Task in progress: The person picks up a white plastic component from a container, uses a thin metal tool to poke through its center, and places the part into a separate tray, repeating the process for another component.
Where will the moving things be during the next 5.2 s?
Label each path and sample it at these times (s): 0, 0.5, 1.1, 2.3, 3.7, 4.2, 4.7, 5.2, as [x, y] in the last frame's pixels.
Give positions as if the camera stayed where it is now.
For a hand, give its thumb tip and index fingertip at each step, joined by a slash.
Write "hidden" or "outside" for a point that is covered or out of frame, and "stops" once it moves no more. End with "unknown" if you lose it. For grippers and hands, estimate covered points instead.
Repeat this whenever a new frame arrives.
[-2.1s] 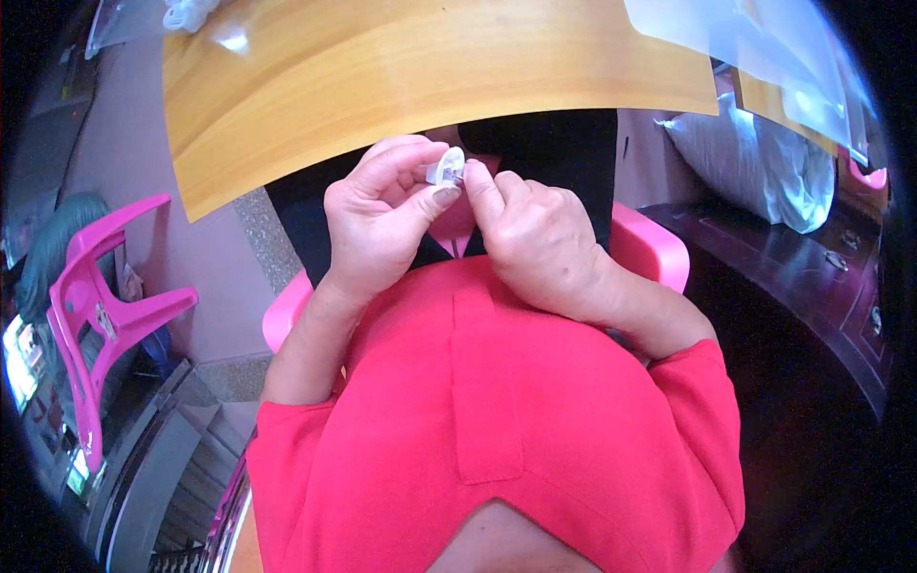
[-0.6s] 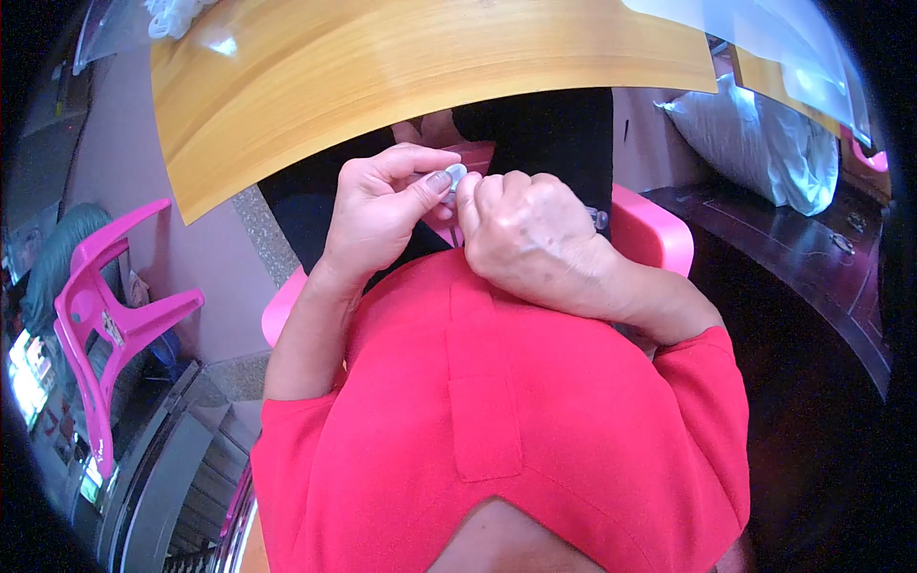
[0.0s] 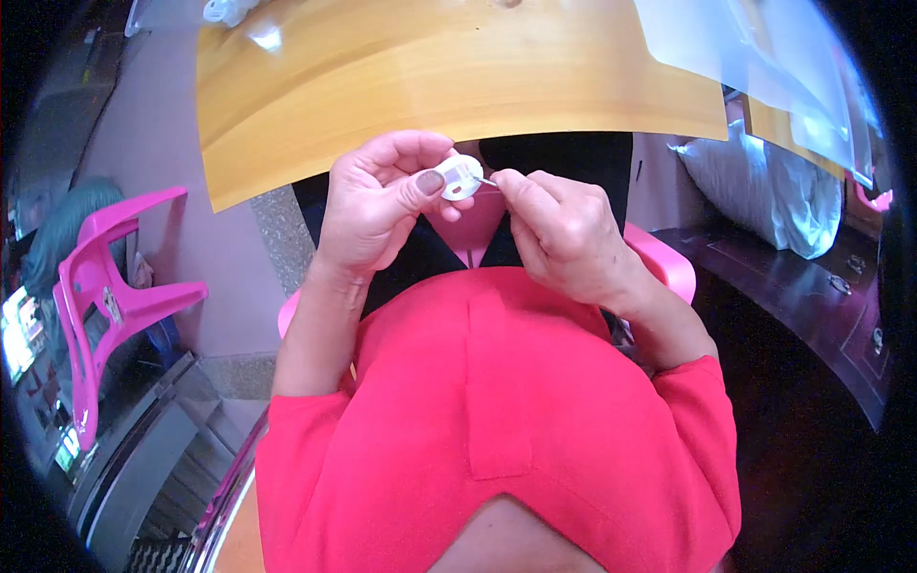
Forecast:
thin metal tool: [486, 182] [471, 183] [450, 173] [512, 143] [481, 171] [472, 179] [478, 188] hidden
round white plastic component: hidden hidden outside [487, 172] [448, 172] [451, 176] [456, 187] [454, 178]
right hand: [525, 206]/[503, 179] [502, 212]/[496, 192] [494, 201]/[476, 176] [510, 178]/[491, 170] [515, 200]/[491, 166] [504, 215]/[482, 175] [511, 212]/[481, 183] [501, 207]/[482, 209]

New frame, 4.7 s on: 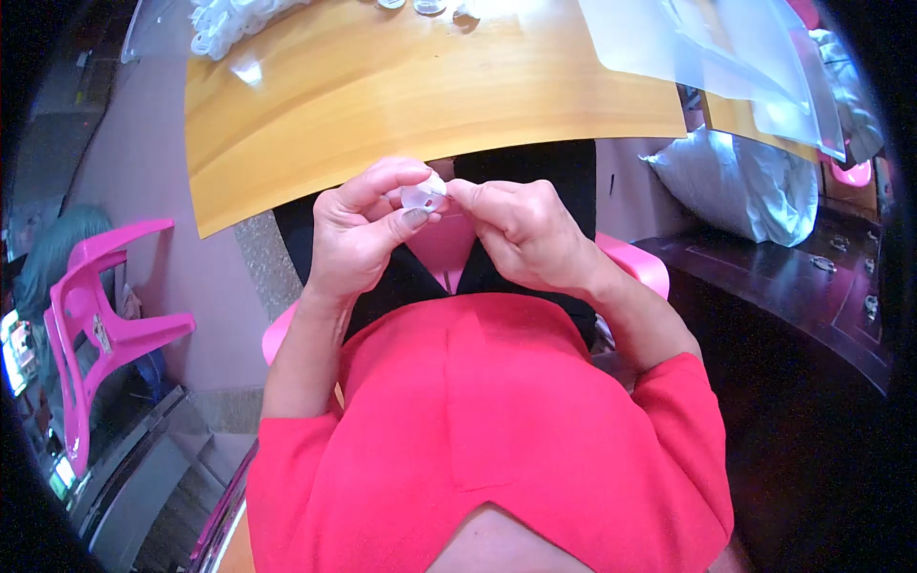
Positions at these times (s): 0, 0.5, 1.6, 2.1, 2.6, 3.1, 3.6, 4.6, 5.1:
thin metal tool: [446, 195] hidden hidden [413, 281] [396, 297] [399, 286] [403, 298] [402, 295] [407, 276]
round white plastic component: [424, 195] [424, 189] [361, 204] [375, 291] [379, 302] [384, 293] [392, 310] [393, 301] [384, 277]
left hand: [424, 220]/[426, 175] [403, 188]/[423, 161] [361, 216]/[372, 184] [339, 316]/[362, 267] [354, 320]/[367, 280] [361, 308]/[374, 269] [378, 322]/[392, 288] [381, 310]/[388, 280] [369, 293]/[376, 256]
right hand: [478, 217]/[447, 189] [468, 212]/[450, 215] [407, 237]/[414, 238] [470, 305]/[427, 284] [437, 324]/[408, 289] [438, 316]/[414, 280] [448, 323]/[439, 305] [444, 314]/[438, 295] [437, 298]/[422, 286]

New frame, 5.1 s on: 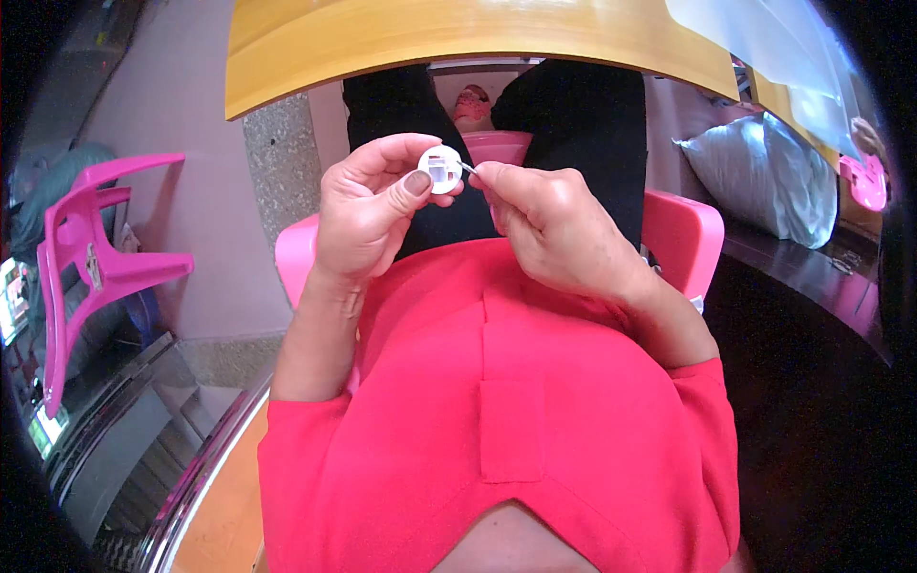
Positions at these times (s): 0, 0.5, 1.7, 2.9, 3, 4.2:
thin metal tool: [468, 169] [460, 176] [465, 189] [475, 180] [474, 182] [531, 143]
round white plastic component: [440, 169] hidden [440, 177] [441, 182] [442, 182] [469, 127]
right hand: [500, 199]/[484, 183] [491, 210]/[481, 198] [517, 219]/[495, 184] [523, 218]/[509, 197] [521, 217]/[508, 195] [567, 164]/[545, 151]

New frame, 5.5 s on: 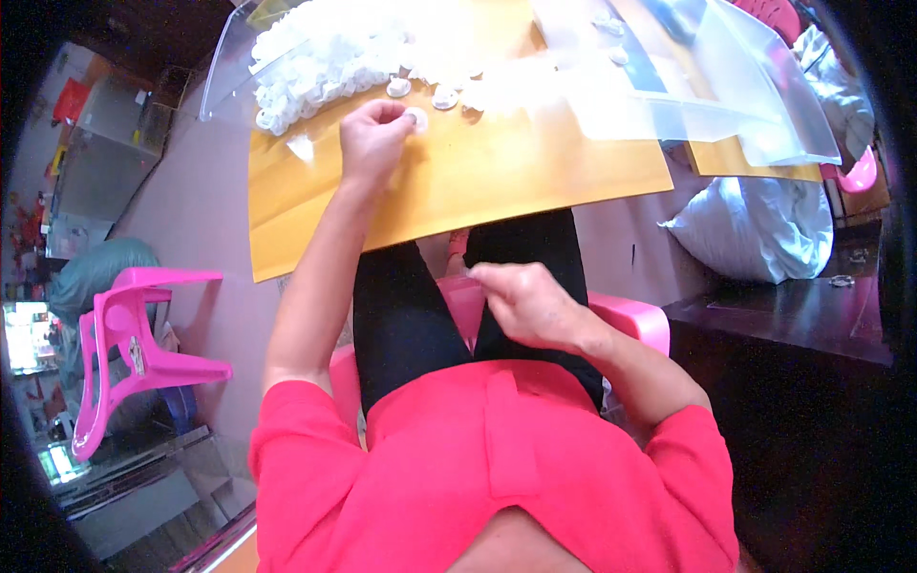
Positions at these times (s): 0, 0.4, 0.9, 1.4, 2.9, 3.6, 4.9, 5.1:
thin metal tool: [464, 272] [480, 245] [455, 296] [439, 351] [449, 331] [451, 330] [458, 349] [465, 351]
round white plastic component: [415, 120] [475, 270] [434, 328] [418, 347] [434, 336] [438, 338] [449, 352] [455, 358]
left hand: [411, 122]/[411, 120] [469, 267]/[469, 259] [430, 342]/[431, 303] [419, 366]/[413, 325] [416, 341]/[427, 315] [425, 344]/[432, 320] [440, 355]/[447, 337] [450, 360]/[458, 346]
right hand: [491, 293]/[480, 281] [482, 274]/[479, 252] [472, 320]/[460, 305] [474, 365]/[437, 340] [484, 356]/[462, 326] [486, 355]/[465, 324] [485, 363]/[482, 343] [504, 365]/[490, 350]

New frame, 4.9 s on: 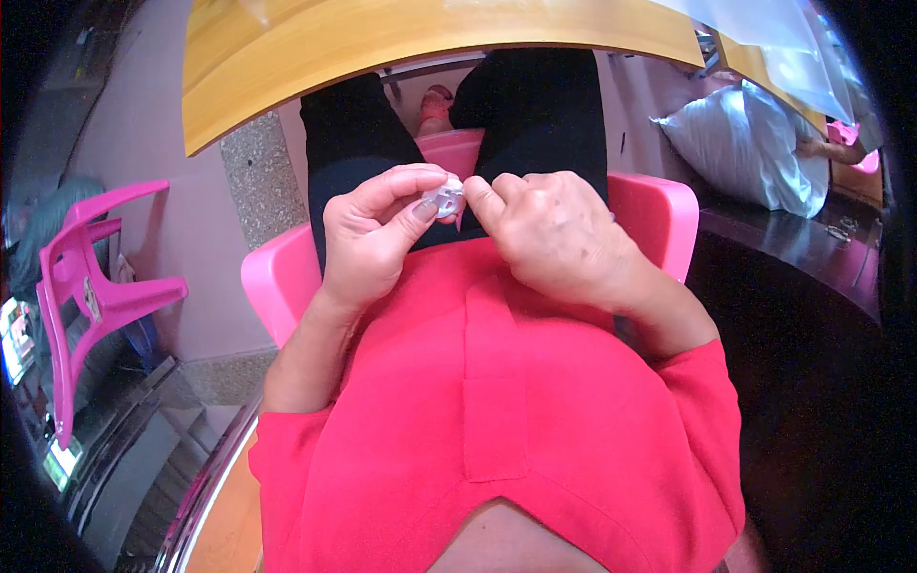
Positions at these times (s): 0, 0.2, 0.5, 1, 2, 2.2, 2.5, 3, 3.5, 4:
thin metal tool: [457, 195] [463, 201] [465, 189] [466, 191] [450, 170] [447, 170] [448, 178] [452, 186] [457, 186] [462, 186]
round white plastic component: [446, 196] [453, 206] [451, 195] [454, 194] [435, 166] [433, 166] [435, 170] [445, 181] [466, 202] [444, 183]
left hand: [433, 201]/[442, 174] [445, 210]/[458, 189] [434, 195]/[446, 169] [440, 198]/[448, 170] [418, 175]/[423, 142] [419, 176]/[424, 145] [427, 182]/[431, 152] [444, 191]/[446, 165] [470, 205]/[473, 188] [431, 183]/[445, 160]
right hand: [496, 215]/[490, 188] [518, 221]/[499, 199] [509, 218]/[498, 193] [500, 216]/[500, 189] [484, 196]/[461, 188] [481, 198]/[459, 189] [481, 209]/[474, 196] [483, 216]/[483, 196] [506, 229]/[499, 208] [513, 210]/[489, 187]

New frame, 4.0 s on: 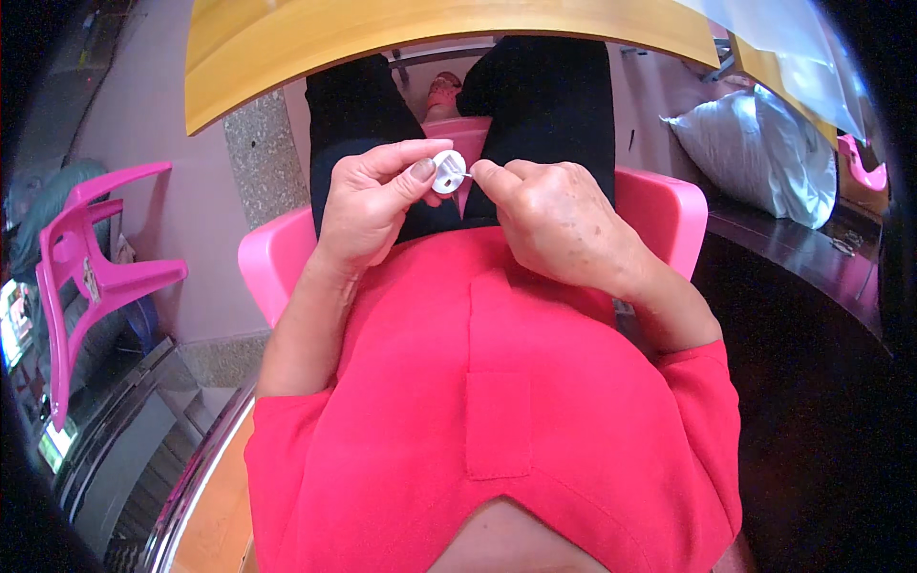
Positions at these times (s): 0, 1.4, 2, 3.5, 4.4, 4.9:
thin metal tool: [464, 175] [458, 132] [465, 129] [470, 129] [463, 141] [463, 138]
round white plastic component: hidden outside outside [468, 165] [442, 133] [444, 133]
right hand: [515, 202]/[492, 177] [491, 157]/[481, 158] [493, 154]/[487, 155] [494, 157]/[477, 157] [491, 170]/[468, 131] unknown

